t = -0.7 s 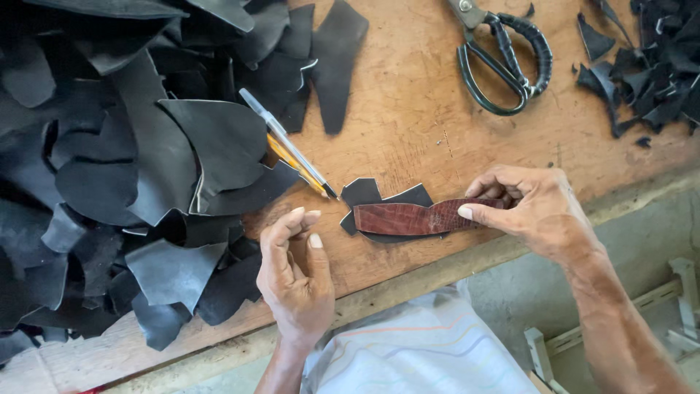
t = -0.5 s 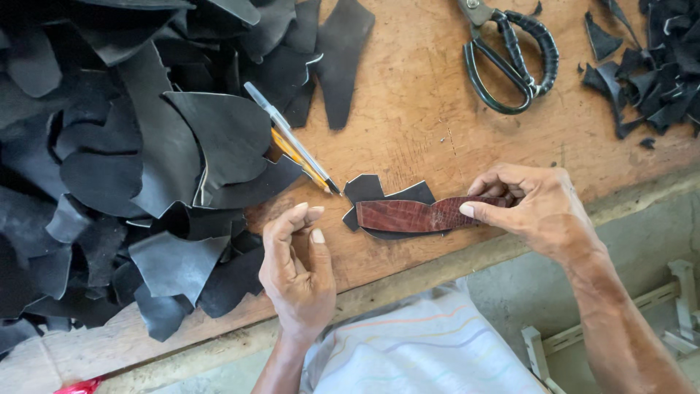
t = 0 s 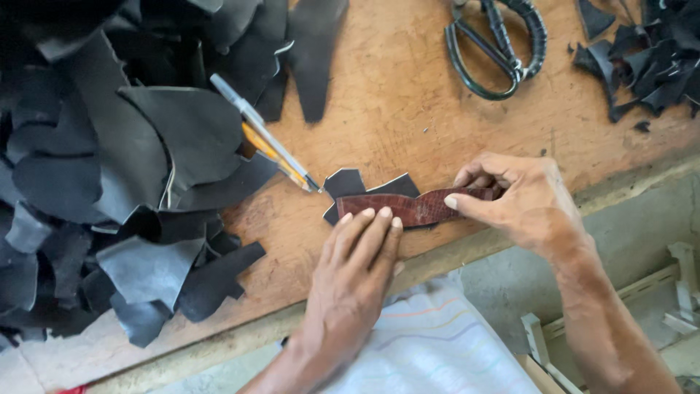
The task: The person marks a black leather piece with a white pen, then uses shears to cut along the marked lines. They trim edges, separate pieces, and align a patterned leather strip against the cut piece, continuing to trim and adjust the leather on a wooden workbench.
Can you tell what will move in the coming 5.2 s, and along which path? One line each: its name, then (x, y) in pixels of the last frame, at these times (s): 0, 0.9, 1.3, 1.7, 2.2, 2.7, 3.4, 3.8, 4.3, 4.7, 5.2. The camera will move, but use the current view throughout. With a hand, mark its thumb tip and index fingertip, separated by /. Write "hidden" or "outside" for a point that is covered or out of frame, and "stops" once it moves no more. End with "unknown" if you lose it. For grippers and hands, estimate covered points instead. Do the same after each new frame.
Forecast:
reddish-brown patterned leather strip: (416, 208) (417, 198) (419, 195) (395, 193) (422, 197) (409, 193) (416, 190) (420, 191) (410, 194) (421, 196) (420, 201)
notched black leather piece with white edges: (365, 194) (365, 184) (373, 176) (365, 173) (381, 177) (375, 182) (376, 172) (380, 172) (372, 187) (381, 179) (373, 180)
large curved black leather piece: (191, 134) (191, 134) (191, 134) (191, 134) (191, 134) (191, 134) (203, 116) (217, 50) (217, 21) stops
leaf-shaped black leather scrap: (224, 188) (224, 188) (224, 188) (224, 188) (224, 188) (224, 188) (224, 188) (224, 188) (219, 180) (253, 96) (444, 110)
left hand: (395, 268)/(397, 222) (404, 258)/(407, 211) (419, 252)/(412, 205) (416, 249)/(417, 205) (409, 260)/(415, 206) (418, 262)/(419, 218) (413, 256)/(417, 201) (411, 253)/(417, 200) (416, 254)/(419, 203) (414, 255)/(418, 205) (377, 224)/(386, 160)
right hand: (453, 202)/(460, 186) (449, 187)/(458, 178) (446, 176)/(449, 144) (305, 160)/(290, 118) (224, 84)/(218, 42) (378, 187)/(356, 175) (243, 124)/(214, 67) (246, 66)/outside (272, 163)/(236, 141) (316, 78)/(310, 56) (475, 102)/(472, 72)

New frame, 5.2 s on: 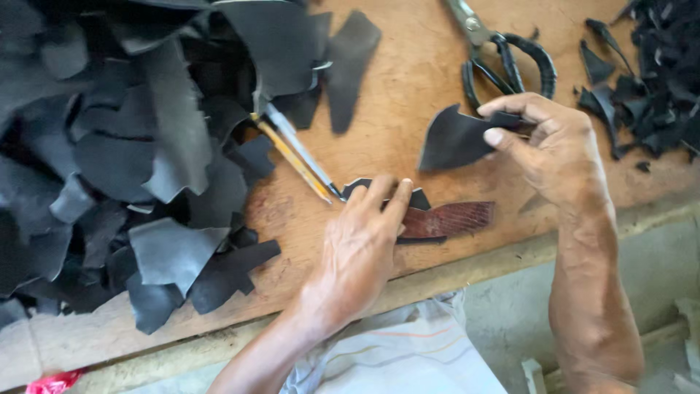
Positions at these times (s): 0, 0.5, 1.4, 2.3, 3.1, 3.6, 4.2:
notched black leather piece with white edges: (388, 199) (389, 205) (392, 208) (393, 206) (394, 214) (392, 208) (400, 199)
leaf-shaped black leather scrap: (459, 139) (483, 162) (449, 217) (451, 214) (491, 179) (456, 200) (265, 64)
left hand: (389, 240)/(403, 179) (391, 227)/(398, 200) (390, 232)/(396, 200) (390, 231)/(406, 193) (389, 232)/(396, 204) (390, 231)/(396, 191) (406, 220)/(415, 186)
right hand: (488, 136)/(486, 109) (513, 153)/(516, 126) (493, 200)/(492, 187) (486, 204)/(481, 184) (495, 190)/(507, 154) (490, 206)/(484, 191) (385, 117)/(386, 70)

